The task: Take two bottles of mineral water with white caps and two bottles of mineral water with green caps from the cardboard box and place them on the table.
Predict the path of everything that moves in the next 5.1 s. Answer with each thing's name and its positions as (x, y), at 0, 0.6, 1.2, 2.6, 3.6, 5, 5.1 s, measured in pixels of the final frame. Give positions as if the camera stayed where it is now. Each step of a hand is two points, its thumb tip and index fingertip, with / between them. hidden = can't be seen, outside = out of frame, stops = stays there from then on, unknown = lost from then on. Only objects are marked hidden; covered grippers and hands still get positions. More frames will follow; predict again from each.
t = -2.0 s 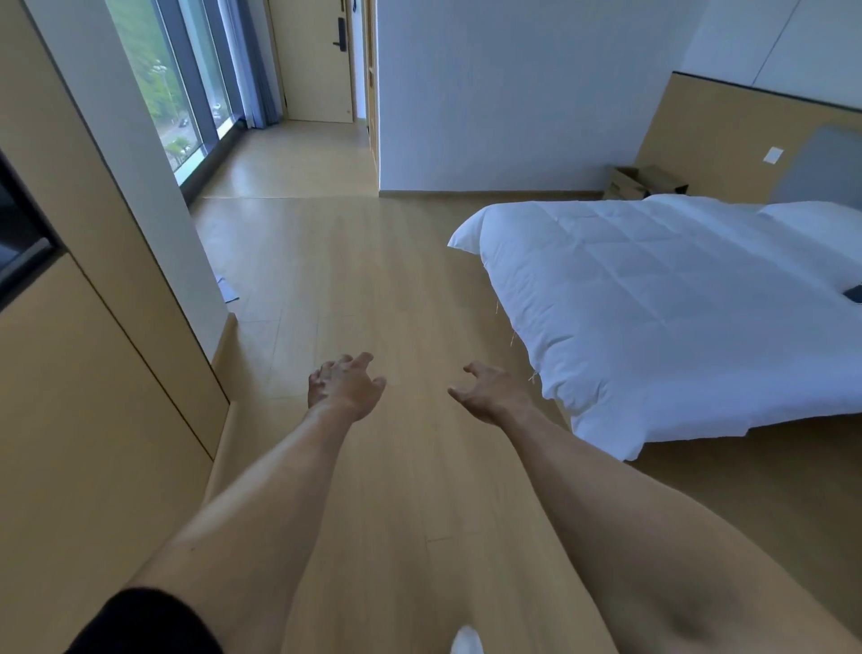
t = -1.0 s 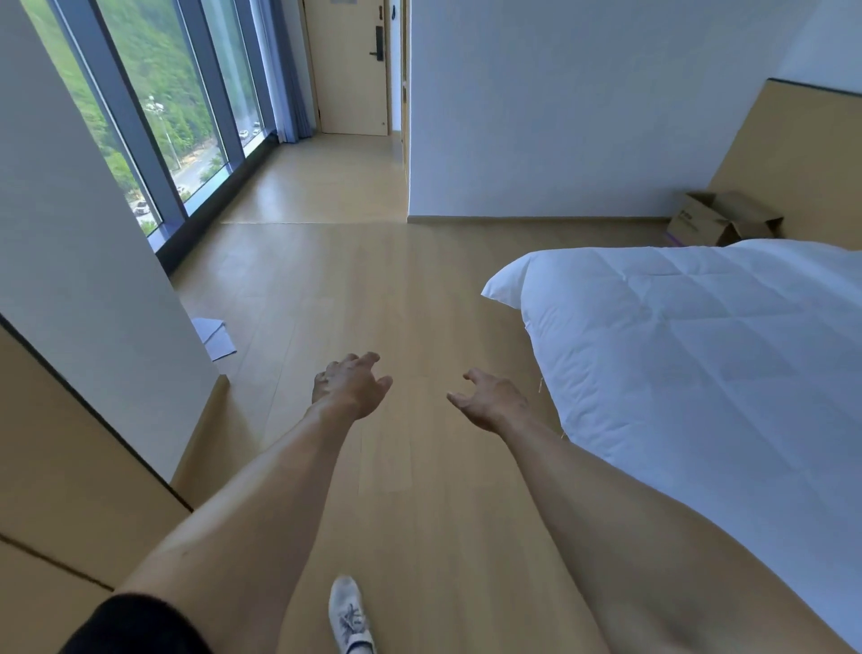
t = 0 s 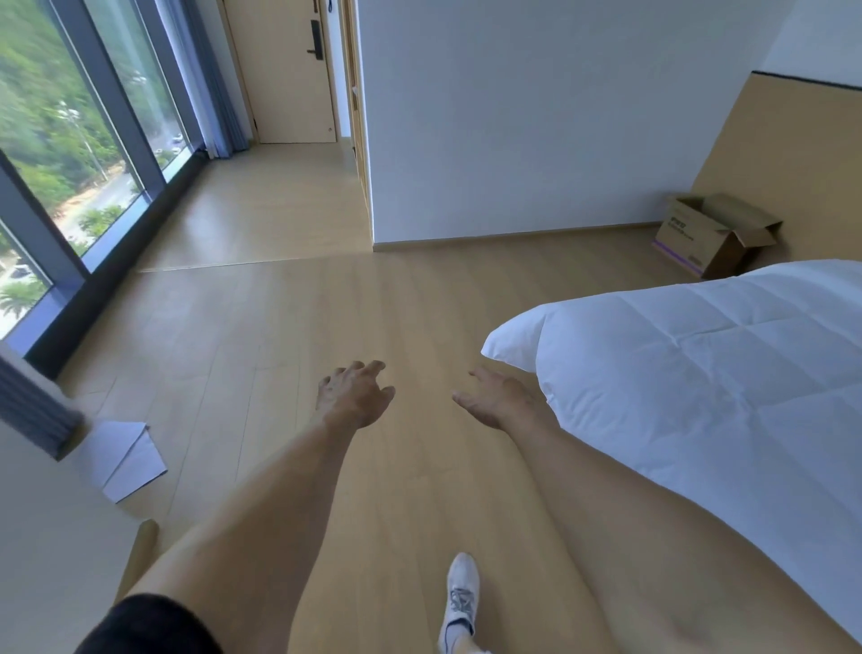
left hand: (393, 385)/(382, 364) (419, 251)/(409, 239) (425, 193)/(422, 186) (514, 151)/(517, 148) (578, 136)/(583, 135) (678, 131)/(682, 132) (681, 131)/(685, 132)
right hand: (454, 390)/(471, 371) (455, 263)/(466, 254) (460, 201)/(474, 198) (533, 164)/(546, 165) (592, 143)/(607, 144) (688, 135)/(700, 139) (691, 135)/(702, 139)

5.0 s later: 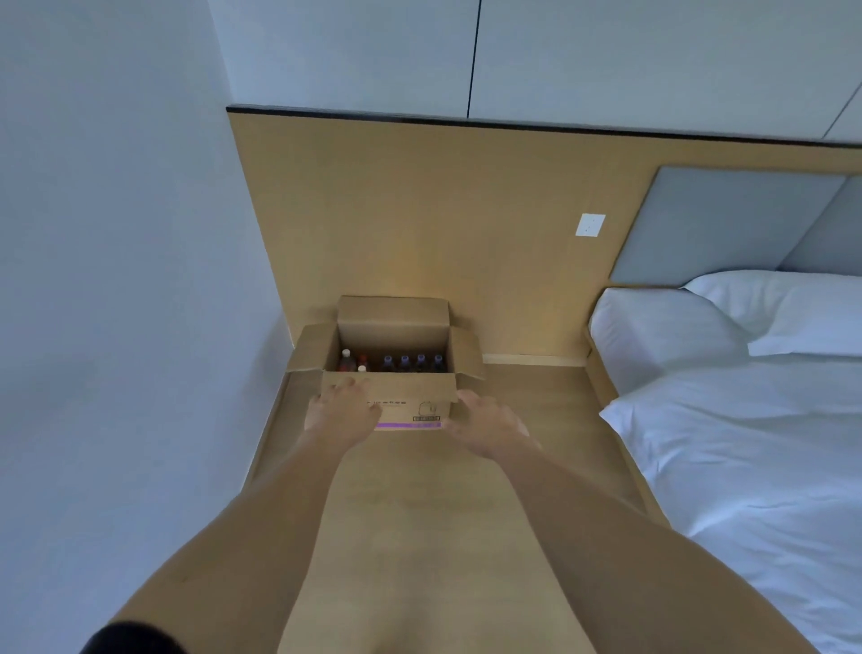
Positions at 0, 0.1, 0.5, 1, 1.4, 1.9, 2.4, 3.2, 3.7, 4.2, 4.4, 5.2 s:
white-capped water bottle with red and white label: (362, 369) (362, 369) (362, 369) (362, 369) (362, 369) (362, 369) (362, 369) (362, 369) (362, 369) (369, 368) (379, 368) (383, 385)
green-and-white-capped water bottle with green label: hidden hidden hidden hidden hidden hidden (438, 396) (438, 396) (438, 396) (432, 395) (421, 390) (412, 395)
left hand: (374, 402)/(369, 384) (365, 387)/(363, 370) (353, 351)/(351, 342) (349, 299)/(345, 295) (350, 289)/(344, 286) (356, 296)/(353, 295) (368, 338)/(363, 337) (359, 365)/(351, 362) (369, 373)/(364, 366) (368, 369)/(368, 367) (376, 370)/(378, 368) (380, 389)/(383, 380)
right hand: (445, 422)/(459, 397) (434, 405)/(448, 382) (412, 361)/(423, 349) (401, 306)/(411, 306) (402, 299)/(414, 300) (398, 305)/(412, 310) (406, 344)/(416, 347) (401, 366)/(410, 367) (423, 382)/(432, 381) (429, 386)/(432, 383) (422, 382)/(421, 378) (406, 392)/(408, 382)

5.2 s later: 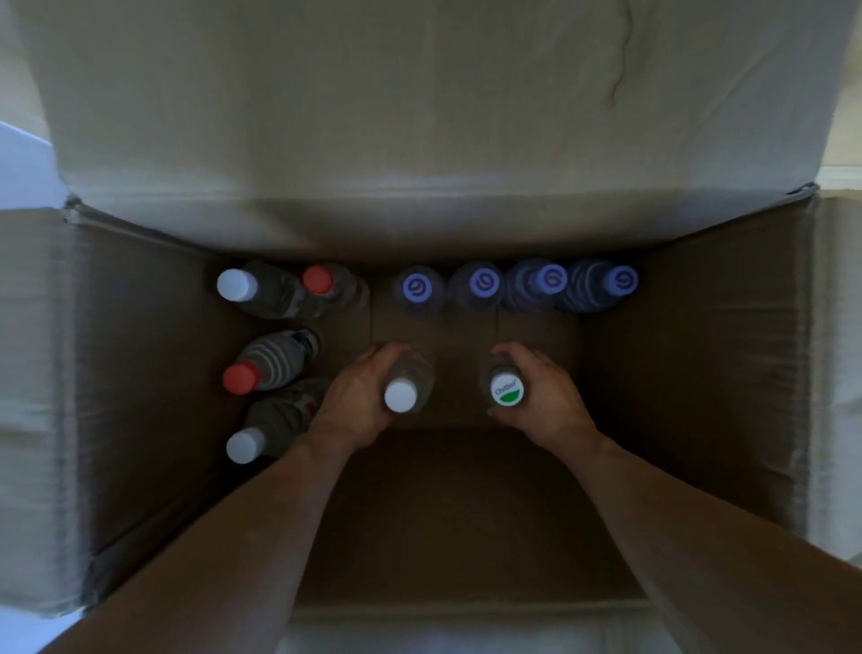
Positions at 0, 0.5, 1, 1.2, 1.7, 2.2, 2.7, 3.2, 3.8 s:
white-capped water bottle with red and white label: (408, 383) (397, 376) (388, 375) (326, 408) hidden hidden hidden hidden hidden
green-and-white-capped water bottle with green label: (502, 380) (515, 383) (585, 387) (725, 427) hidden hidden hidden hidden hidden
left hand: (402, 404)/(408, 349) (406, 400)/(407, 346) (369, 324)/(424, 332) unknown
right hand: (489, 416)/(493, 354) (509, 407)/(515, 350) (634, 228)/(550, 262) unknown

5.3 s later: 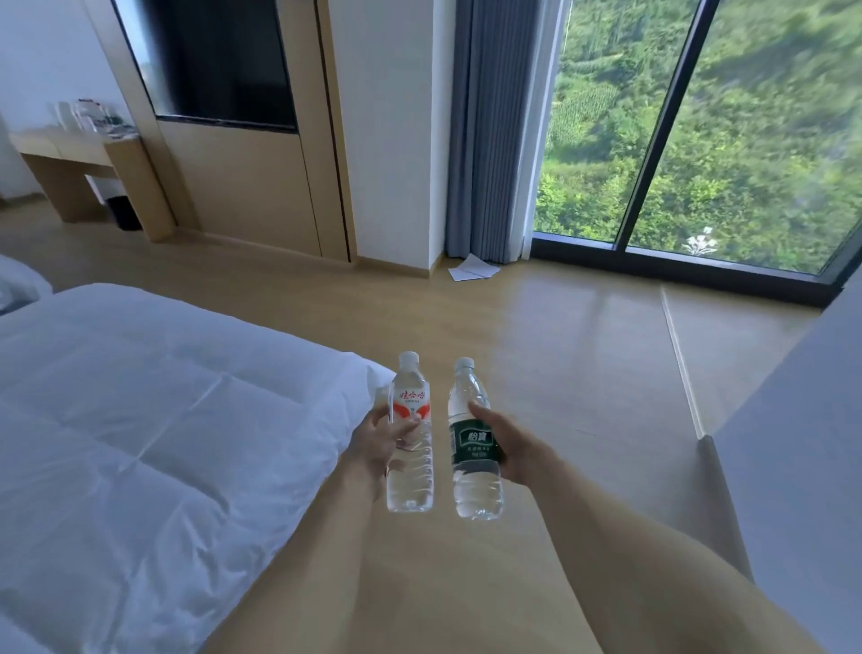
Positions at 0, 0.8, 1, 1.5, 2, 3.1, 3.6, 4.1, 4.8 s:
white-capped water bottle with red and white label: (409, 434) (469, 304) (476, 292) (462, 256) (428, 221) (326, 199) (273, 191) (232, 185) (184, 172)
green-and-white-capped water bottle with green label: (473, 441) (502, 312) (506, 298) (485, 260) (448, 222) (339, 195) (287, 188) (245, 182) (196, 170)
left hand: (422, 419)/(412, 410) (478, 290)/(463, 288) (484, 279)/(469, 278) (469, 245)/(458, 245) (432, 213)/(425, 213) (326, 191)/(320, 197) (272, 183)/(267, 190) (231, 177)/(223, 182) (183, 163)/(179, 172)
right hand: (459, 409)/(459, 427) (494, 287)/(495, 308) (499, 276)/(500, 297) (478, 243)/(481, 260) (440, 208)/(444, 224) (331, 186)/(333, 197) (277, 179)/(283, 190) (236, 173)/(240, 184) (186, 162)/(191, 173)

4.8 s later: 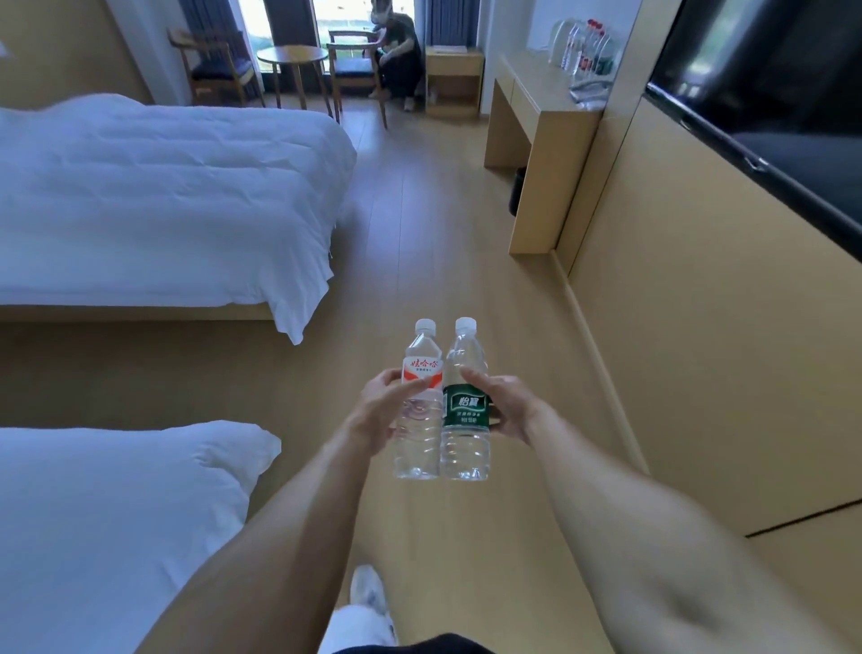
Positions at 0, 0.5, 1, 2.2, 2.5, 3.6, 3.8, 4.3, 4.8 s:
white-capped water bottle with red and white label: (420, 402) (408, 276) (410, 216) (435, 132) (437, 106) (464, 71) (474, 69) (494, 51) (515, 43)
green-and-white-capped water bottle with green label: (466, 402) (443, 283) (438, 223) (454, 135) (455, 115) (478, 78) (487, 76) (504, 61) (523, 55)
left hand: (435, 382)/(422, 378) (420, 258)/(411, 264) (419, 202)/(413, 207) (442, 121)/(437, 128) (444, 93)/(442, 105) (470, 61)/(465, 71) (480, 59)/(476, 68) (498, 43)/(499, 49) (518, 36)/(523, 41)
right hand: (454, 373)/(458, 391) (435, 258)/(441, 277) (433, 202)/(437, 221) (450, 118)/(453, 135) (453, 100)/(455, 117) (476, 63)/(477, 81) (486, 62)/(487, 79) (506, 49)/(507, 63) (525, 44)/(526, 56)

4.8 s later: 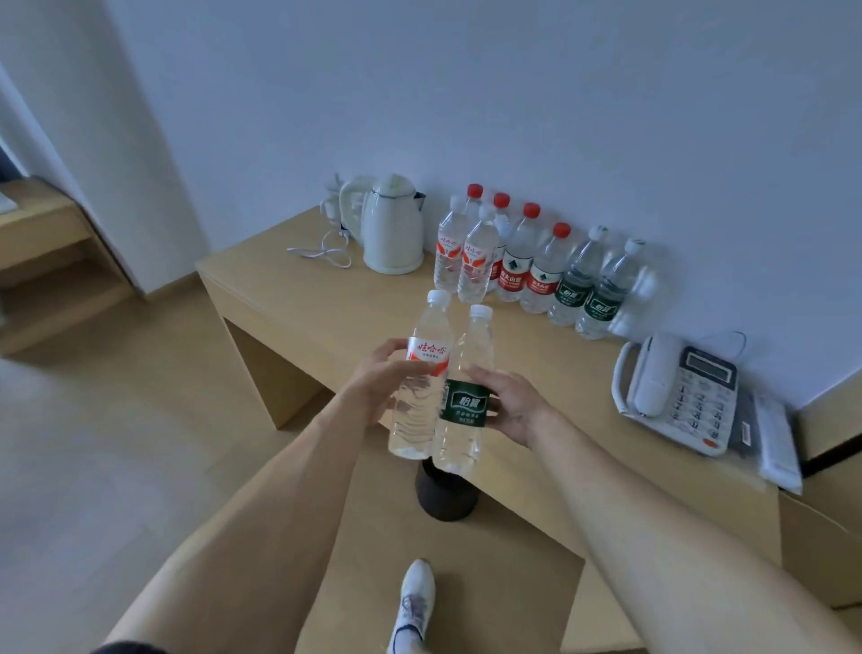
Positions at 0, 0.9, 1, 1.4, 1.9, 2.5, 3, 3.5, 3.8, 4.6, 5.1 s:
white-capped water bottle with red and white label: (423, 378) (502, 283) (505, 278) (500, 279) (502, 279) (502, 265) (506, 253) stops
green-and-white-capped water bottle with green label: (466, 394) (535, 296) (536, 292) (534, 284) (535, 282) (534, 277) (533, 275) (530, 263) stops
left hand: (443, 371)/(426, 348) (496, 304)/(502, 267) (498, 302)/(507, 263) (493, 299)/(504, 264) (499, 292)/(508, 260) (526, 241)/(532, 226) (524, 236)/(533, 216) (519, 232)/(529, 217) (521, 234)/(528, 218) (518, 234)/(529, 214) (504, 209)/(518, 205)
right hand: (462, 368)/(460, 379) (523, 303)/(542, 287) (524, 301)/(544, 286) (540, 294)/(558, 276) (530, 282)/(554, 266) (535, 273)/(555, 255) (536, 269)/(555, 253) (533, 256)/(554, 240) (533, 257)/(553, 241) (532, 259)/(556, 240) (549, 259)/(557, 228)

